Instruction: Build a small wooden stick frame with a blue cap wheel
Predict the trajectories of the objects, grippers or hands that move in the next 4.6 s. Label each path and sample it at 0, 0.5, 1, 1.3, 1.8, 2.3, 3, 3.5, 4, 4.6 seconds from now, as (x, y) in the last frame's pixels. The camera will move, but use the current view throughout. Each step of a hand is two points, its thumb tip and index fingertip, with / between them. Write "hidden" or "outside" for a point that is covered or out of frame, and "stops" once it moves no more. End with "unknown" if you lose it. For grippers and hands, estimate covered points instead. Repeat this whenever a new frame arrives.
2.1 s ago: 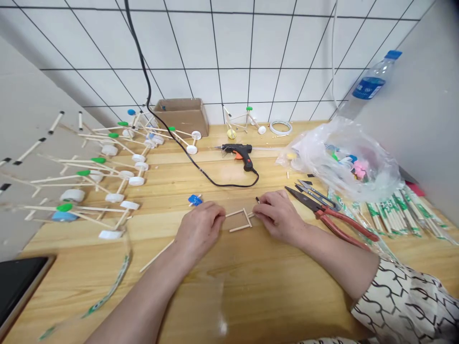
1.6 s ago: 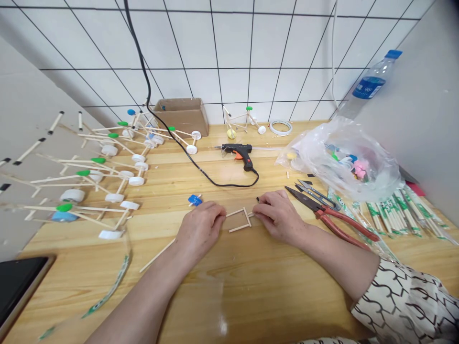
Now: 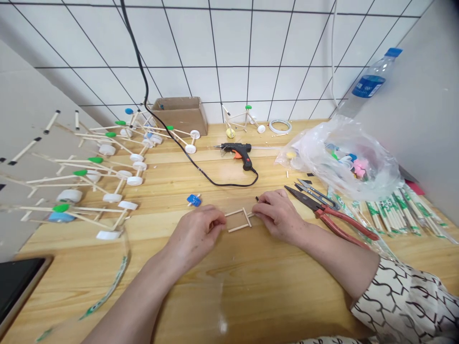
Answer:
left hand: (221, 224)/(226, 229) (227, 230)/(229, 237) (228, 229)/(230, 237) (228, 229)/(231, 237) (229, 230)/(230, 238) (228, 229)/(230, 237) (221, 214)/(223, 218) stops

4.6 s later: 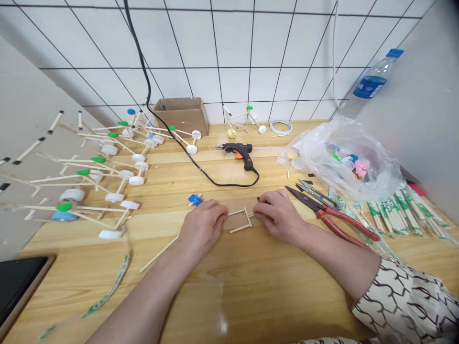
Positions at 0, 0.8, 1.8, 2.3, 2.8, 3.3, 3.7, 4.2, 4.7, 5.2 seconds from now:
left hand: (224, 214)/(227, 219) (225, 214)/(228, 218) (232, 228)/(233, 235) (232, 228)/(233, 235) (228, 223)/(230, 226) (223, 215)/(226, 220) (223, 214)/(226, 220) (223, 214)/(226, 219) (223, 214)/(227, 219) (220, 211)/(224, 215)
right hand: (258, 211)/(255, 215) (259, 211)/(256, 216) (258, 211)/(256, 216) (258, 212)/(255, 216) (258, 212)/(256, 216) (258, 211)/(255, 215) (258, 211)/(255, 216) (258, 211)/(255, 216) (258, 212)/(255, 213) (273, 191)/(271, 195)

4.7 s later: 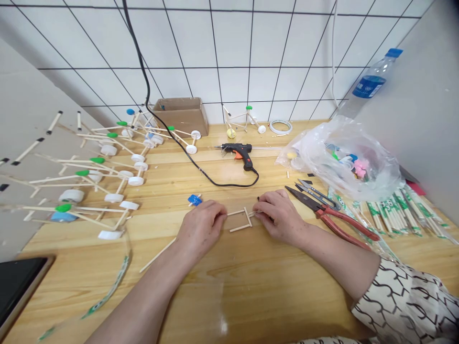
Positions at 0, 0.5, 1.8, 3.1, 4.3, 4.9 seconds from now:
black and orange hot glue gun: (240, 151) (240, 151) (237, 140) (273, 143) (274, 208) (271, 210)
left hand: (223, 214)/(227, 219) (220, 211)/(224, 215) (218, 210)/(224, 211) (209, 240)/(216, 247) (217, 242)/(222, 247) (214, 240)/(225, 223)
right hand: (258, 212)/(254, 213) (273, 192)/(270, 195) (241, 152)/(244, 155) (283, 163)/(291, 173) (286, 229)/(282, 222) (282, 231)/(282, 231)

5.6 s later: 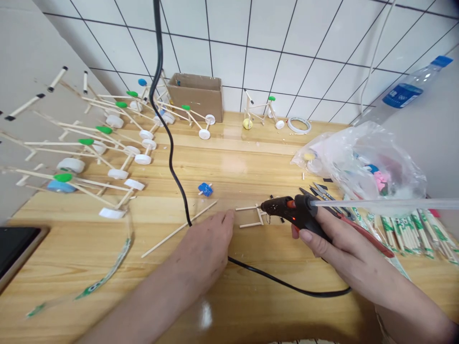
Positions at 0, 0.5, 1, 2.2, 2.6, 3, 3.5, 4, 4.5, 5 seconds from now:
black and orange hot glue gun: (295, 210) (293, 210) (293, 210) (296, 212) (296, 211) (293, 210) (297, 217) (301, 224) stops
left hand: (222, 236)/(233, 225) (222, 236)/(234, 223) (223, 236)/(233, 225) (222, 236)/(234, 222) (222, 235)/(233, 223) (222, 236)/(233, 224) (224, 237)/(232, 237) stops

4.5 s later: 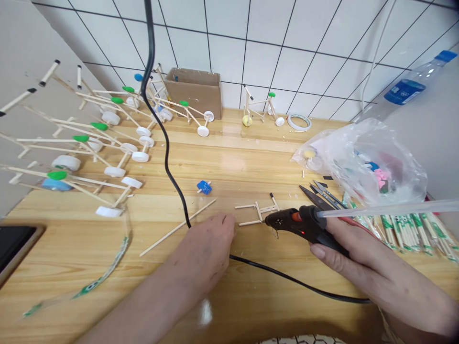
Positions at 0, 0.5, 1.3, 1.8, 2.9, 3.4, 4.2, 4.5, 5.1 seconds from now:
black and orange hot glue gun: (301, 223) (301, 222) (299, 221) (297, 220) hidden (292, 207) (291, 206) (292, 205) (316, 184)
left hand: (226, 234)/(231, 239) (227, 233)/(231, 239) (225, 234)/(231, 238) (226, 233)/(232, 238) (224, 236)/(230, 240) (223, 238)/(231, 238) (222, 239)/(231, 239) (222, 238)/(231, 239) (238, 232)/(235, 239)
right hand: (319, 251)/(305, 240) (314, 250)/(304, 235) (314, 247)/(303, 241) (312, 246)/(300, 239) unknown

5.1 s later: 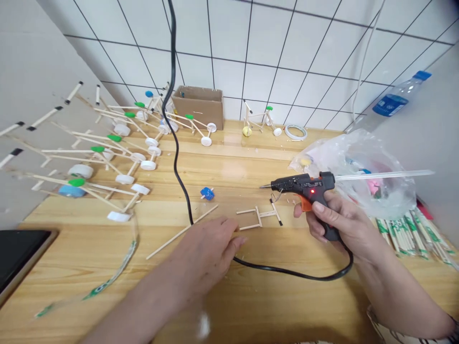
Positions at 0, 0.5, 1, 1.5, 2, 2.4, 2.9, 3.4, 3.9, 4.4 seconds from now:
black and orange hot glue gun: (308, 189) (286, 150) (254, 140) (252, 148) stops
left hand: (239, 235)/(237, 242) (216, 227)/(219, 219) (204, 171)/(204, 174) (204, 179)/(207, 180) (236, 210)/(239, 217) (235, 211)/(237, 212) (237, 211)/(239, 216) stops
right hand: (310, 205)/(307, 209) (288, 160)/(286, 168) (254, 147)/(258, 154) (255, 154)/(257, 157) (285, 216)/(280, 212) (280, 216)/(275, 206) (276, 218)/(268, 212) (276, 215)/(267, 213) stops

